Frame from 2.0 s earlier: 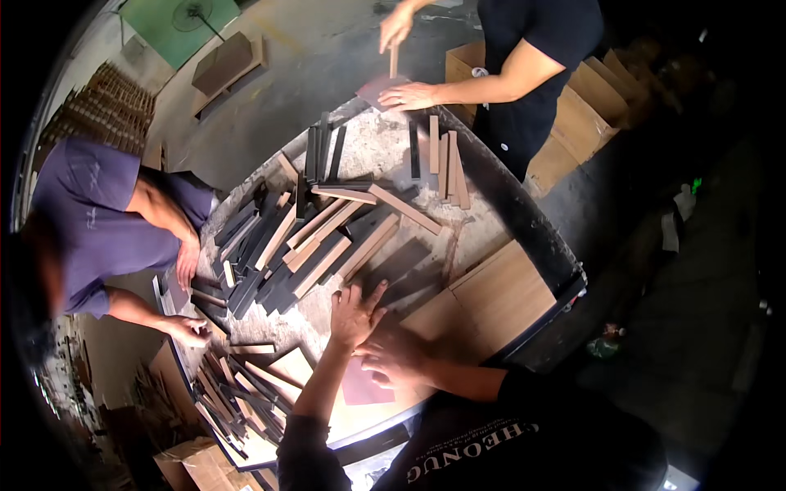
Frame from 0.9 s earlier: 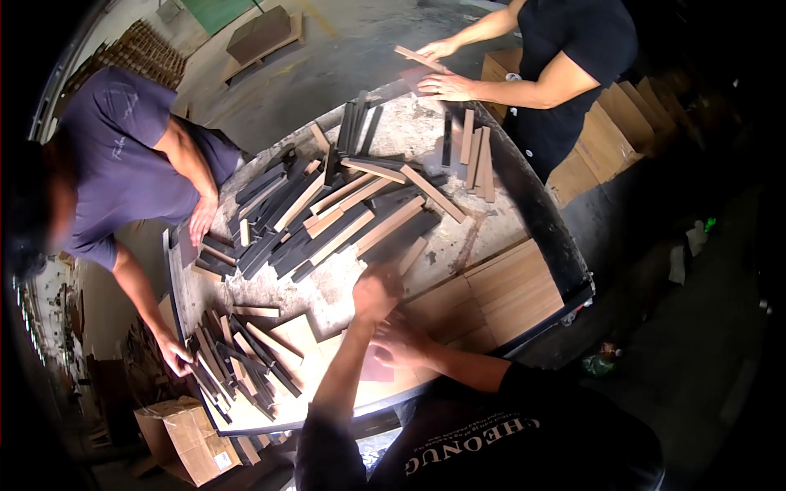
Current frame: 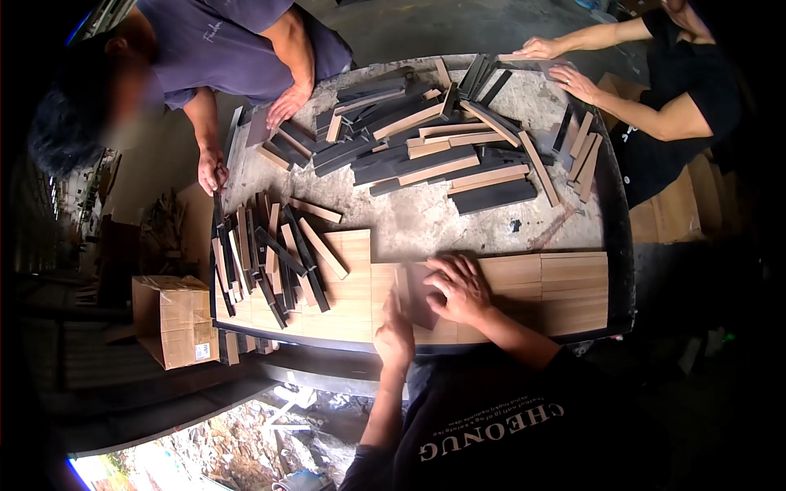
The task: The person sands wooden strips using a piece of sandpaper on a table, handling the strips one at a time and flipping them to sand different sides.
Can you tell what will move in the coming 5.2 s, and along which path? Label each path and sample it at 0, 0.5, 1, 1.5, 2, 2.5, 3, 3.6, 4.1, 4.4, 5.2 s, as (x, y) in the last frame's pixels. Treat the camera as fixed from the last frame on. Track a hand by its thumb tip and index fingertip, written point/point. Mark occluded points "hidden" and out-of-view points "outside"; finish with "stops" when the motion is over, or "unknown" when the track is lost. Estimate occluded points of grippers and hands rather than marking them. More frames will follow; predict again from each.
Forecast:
black and tan wooden strip: (402, 295) (408, 286) (412, 291) (358, 298) (380, 319) (409, 318) (405, 297) (405, 295) (391, 247) (386, 279) (379, 306)
left hand: (402, 316)/(391, 296) (409, 300)/(397, 272) (413, 311)/(402, 285) (348, 284)/(364, 266) (361, 318)/(392, 305) (404, 311)/(412, 312) (417, 301)/(400, 287) (409, 306)/(396, 278) (406, 245)/(384, 224) (368, 263)/(379, 239) (372, 304)/(368, 273)

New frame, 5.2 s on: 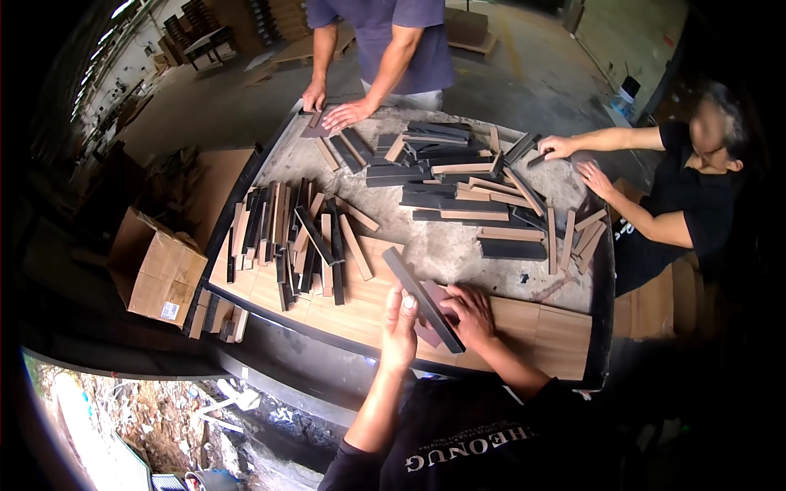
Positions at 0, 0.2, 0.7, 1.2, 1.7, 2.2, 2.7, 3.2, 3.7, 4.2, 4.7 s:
black and tan wooden strip: (422, 300) (420, 303) (414, 301) (452, 337) (364, 297) (345, 288) stops
black and tan wooden strip: hidden hidden hidden hidden (447, 200) (447, 200) (437, 183) (439, 277) (433, 288) (426, 316) (432, 263)
left hand: (412, 299)/(410, 274) (405, 299)/(404, 276) (408, 303)/(403, 280) (440, 336)/(450, 325) (361, 286)/(356, 282) (442, 219)/(442, 201) (433, 207)/(428, 201) (410, 306)/(425, 304) (403, 313)/(417, 308) (411, 345)/(407, 329) (416, 292)/(411, 266)
right hand: (444, 318)/(447, 304) (461, 307)/(459, 300) (457, 337)/(456, 331) (444, 326)/(437, 280) (434, 319)/(437, 288) (432, 338)/(432, 306) stops

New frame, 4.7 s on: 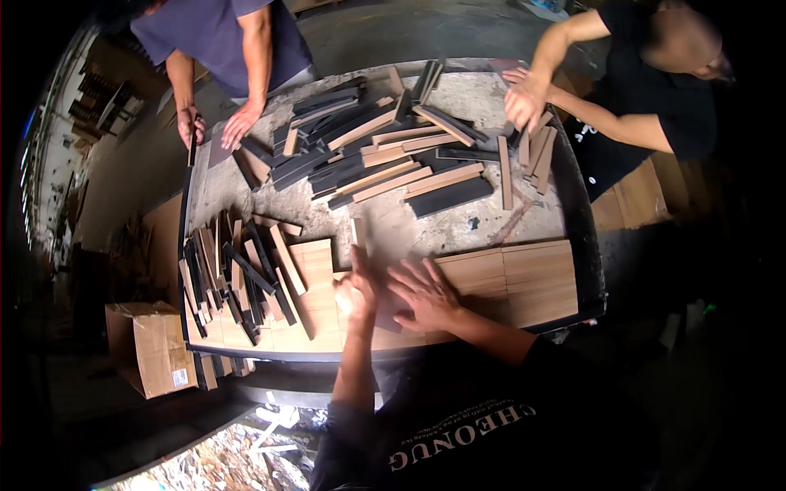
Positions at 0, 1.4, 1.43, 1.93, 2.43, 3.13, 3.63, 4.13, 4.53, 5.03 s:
black and tan wooden strip: (360, 252) (356, 312) (355, 315) (358, 310) (370, 284) (360, 286) (376, 288) (368, 298) (362, 314) (259, 275)
left hand: (367, 276)/(352, 252) (333, 328)/(349, 296) (331, 333)/(348, 299) (357, 305)/(354, 305) (384, 294)/(357, 268) (371, 290)/(353, 264) (377, 295)/(361, 268) (354, 287)/(356, 263) (351, 307)/(349, 280) (265, 282)/(253, 271)
right hand: (398, 318)/(391, 283) (402, 318)/(394, 281) (402, 317)/(394, 280) (401, 317)/(394, 280) (401, 319)/(394, 285) (399, 318)/(392, 283) (402, 318)/(396, 284) (403, 312)/(397, 283) (390, 335)/(392, 327) (403, 315)/(404, 303)

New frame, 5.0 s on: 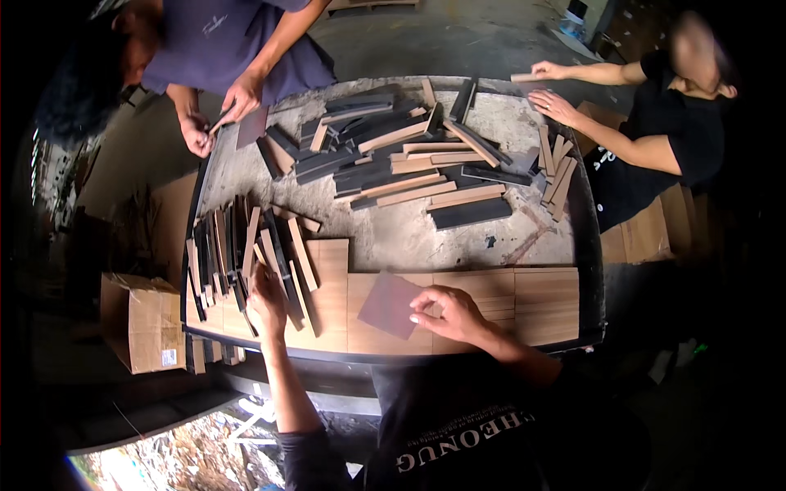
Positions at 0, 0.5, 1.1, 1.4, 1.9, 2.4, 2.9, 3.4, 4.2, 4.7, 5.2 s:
black and tan wooden strip: (381, 200) (393, 188) (360, 282) (361, 293) (379, 297) (385, 310) (390, 295) (377, 284) (379, 283) (355, 319) (370, 351)
left hand: (279, 272)/(267, 260) (392, 197)/(390, 195) (360, 314)/(360, 310) (372, 335)/(367, 311) (389, 334)/(374, 308) (386, 335)/(376, 309) (389, 312)/(381, 283) (385, 298)/(368, 272) (386, 297)/(370, 267) (338, 316)/(355, 284) (364, 361)/(401, 347)
right hand: (415, 321)/(417, 310) (452, 331)/(451, 317) (658, 471)/outside (421, 289)/(414, 264) (406, 305)/(403, 279) (403, 304)/(400, 277) (403, 302)/(398, 277) (399, 304)/(397, 279) (407, 306)/(400, 279) (403, 318)/(397, 282) (379, 352)/(377, 344)

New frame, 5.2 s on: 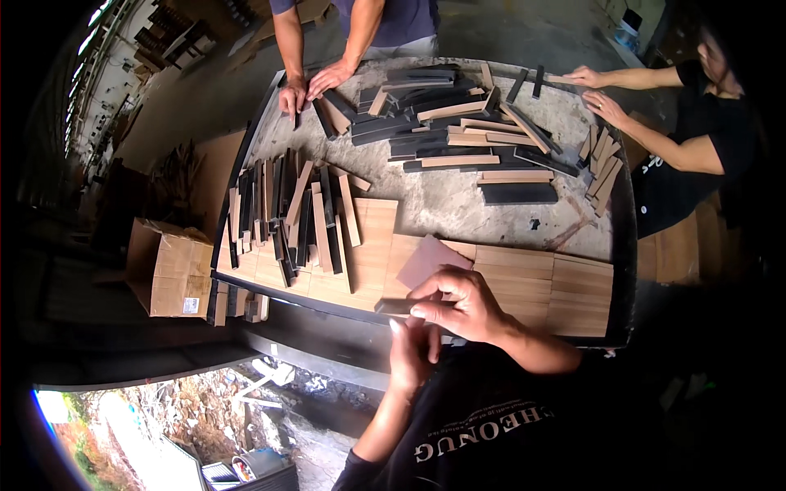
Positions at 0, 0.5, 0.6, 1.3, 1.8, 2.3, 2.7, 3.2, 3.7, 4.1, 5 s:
black and tan wooden strip: (405, 308) (410, 280) (414, 275) (422, 287) (303, 199) (328, 216) stops
black and tan wooden strip: hidden hidden hidden hidden hidden hidden (403, 161) (426, 161) (430, 224) (407, 245) (420, 275)
left hand: (397, 319)/(436, 309) (422, 295)/(403, 271) (424, 290)/(406, 261) (427, 294)/(418, 260) (347, 202)/(317, 161) (418, 364)/(471, 321) (365, 204)/(376, 179) (430, 169)/(431, 157) (428, 243)/(437, 228) (409, 258)/(419, 252) (415, 305)/(404, 275)
right hand: (416, 309)/(415, 300) (440, 260)/(441, 241) (447, 273)/(445, 240) (448, 279)/(448, 246) (446, 275)/(445, 244) (446, 270)/(442, 236) (463, 278)/(458, 248) (446, 277)/(447, 248) (448, 280)/(448, 250) (451, 275)/(451, 244) (443, 271)/(444, 245)

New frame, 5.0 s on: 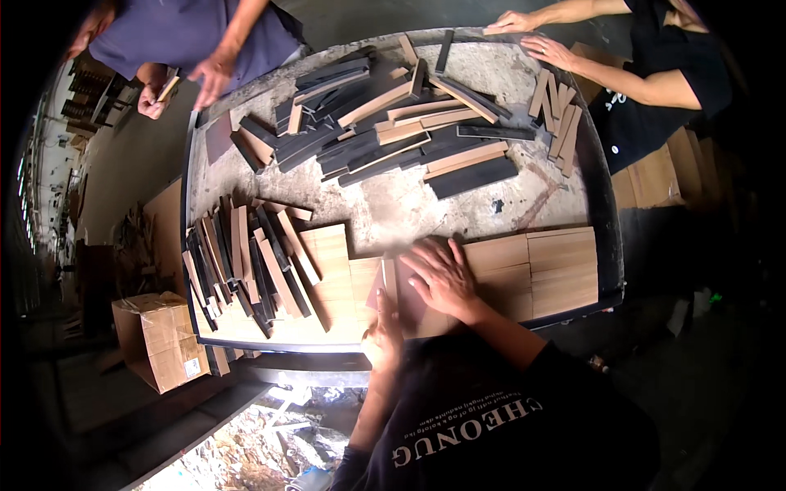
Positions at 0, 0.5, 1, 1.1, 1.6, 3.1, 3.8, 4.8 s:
black and tan wooden strip: (391, 288) (381, 278) (381, 278) (373, 240) (352, 224) (376, 305) (372, 262) (381, 254)
left hand: (396, 316)/(376, 291) (387, 300)/(374, 272) (385, 293)/(372, 268) (374, 263)/(363, 238) (367, 252)/(353, 220) (374, 320)/(387, 287) (371, 314)/(368, 279) (366, 316)/(364, 289)
right hand: (413, 279)/(406, 253) (411, 280)/(405, 256) (411, 282)/(404, 258) (410, 282)/(404, 258) (411, 282)/(405, 259) (384, 291)/(389, 238) (379, 264)/(400, 195) (384, 265)/(412, 193)

